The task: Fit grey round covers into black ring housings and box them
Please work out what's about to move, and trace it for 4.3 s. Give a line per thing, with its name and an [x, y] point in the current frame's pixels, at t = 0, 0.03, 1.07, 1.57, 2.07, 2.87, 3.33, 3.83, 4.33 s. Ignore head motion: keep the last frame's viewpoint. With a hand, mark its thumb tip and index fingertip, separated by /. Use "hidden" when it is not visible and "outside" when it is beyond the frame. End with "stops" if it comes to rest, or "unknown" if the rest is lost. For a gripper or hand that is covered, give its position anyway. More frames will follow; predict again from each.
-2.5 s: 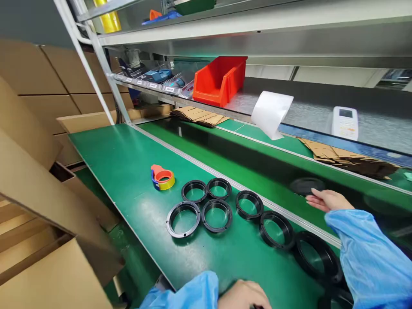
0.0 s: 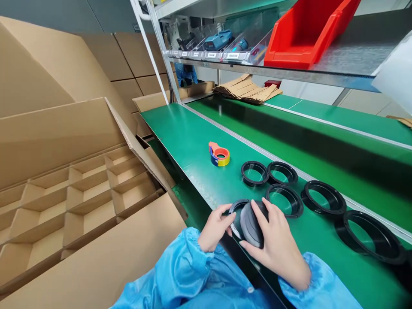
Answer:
grey round louvered cover: [252, 225] [247, 222] [231, 185] stops
grey round louvered cover: outside outside outside outside outside [314, 240] [323, 232] [329, 242] [325, 227]
black ring housing: [239, 219] [240, 221] hidden hidden [231, 192] stops
black ring housing: [284, 201] [284, 201] [284, 201] [284, 201] [284, 201] [284, 201] [284, 201] [284, 201] [288, 222]
right hand: [245, 238]/[253, 204] [242, 237]/[249, 203] [316, 207]/[316, 194] outside [402, 200]/[393, 210] [289, 230]/[275, 219] [292, 245]/[278, 217] [283, 257]/[287, 209] [291, 234]/[300, 204]

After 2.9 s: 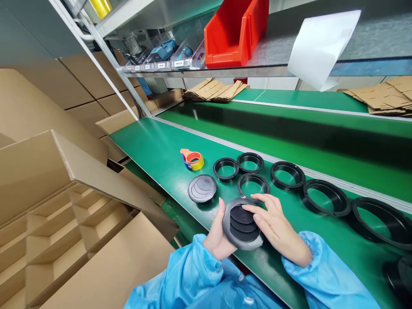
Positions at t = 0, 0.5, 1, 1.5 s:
grey round louvered cover: [245, 223] [247, 215] [258, 220] [264, 206]
black ring housing: [254, 186] [254, 186] [254, 186] [258, 207]
left hand: [223, 199]/[248, 205] [225, 195]/[249, 201] [239, 192]/[248, 200] [253, 203]/[252, 198]
right hand: [253, 216]/[242, 210] [253, 230]/[242, 207] [256, 241]/[251, 197] [262, 218]/[265, 188]

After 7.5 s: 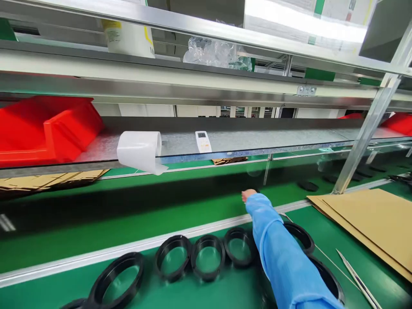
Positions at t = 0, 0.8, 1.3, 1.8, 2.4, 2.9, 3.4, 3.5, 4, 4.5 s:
grey round louvered cover: hidden [218, 188] outside outside outside outside outside outside outside outside
black ring housing: [76, 306] [76, 306] [76, 306] [76, 306] [76, 306] [76, 306] [76, 306] [76, 306] [76, 306] outside

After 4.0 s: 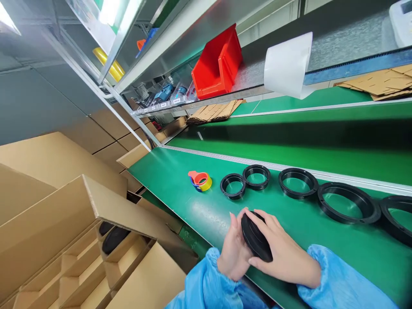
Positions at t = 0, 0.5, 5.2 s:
grey round louvered cover: [256, 236] [261, 228] hidden
black ring housing: [233, 185] [244, 213] hidden
left hand: [231, 212]/[248, 208] [236, 214]/[233, 203] [339, 237]/[356, 241]
right hand: [255, 257]/[247, 212] [263, 247]/[256, 204] outside/[410, 168]

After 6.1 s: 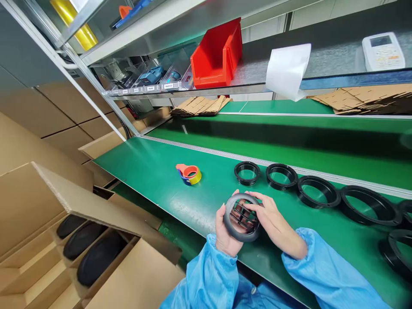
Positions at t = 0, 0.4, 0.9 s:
grey round louvered cover: [243, 217] [242, 209] [264, 204]
left hand: [225, 204]/[236, 193] [226, 196]/[237, 189] [243, 174]/[234, 170]
right hand: [257, 212]/[243, 207] [250, 231]/[245, 203] [258, 222]/[261, 184]

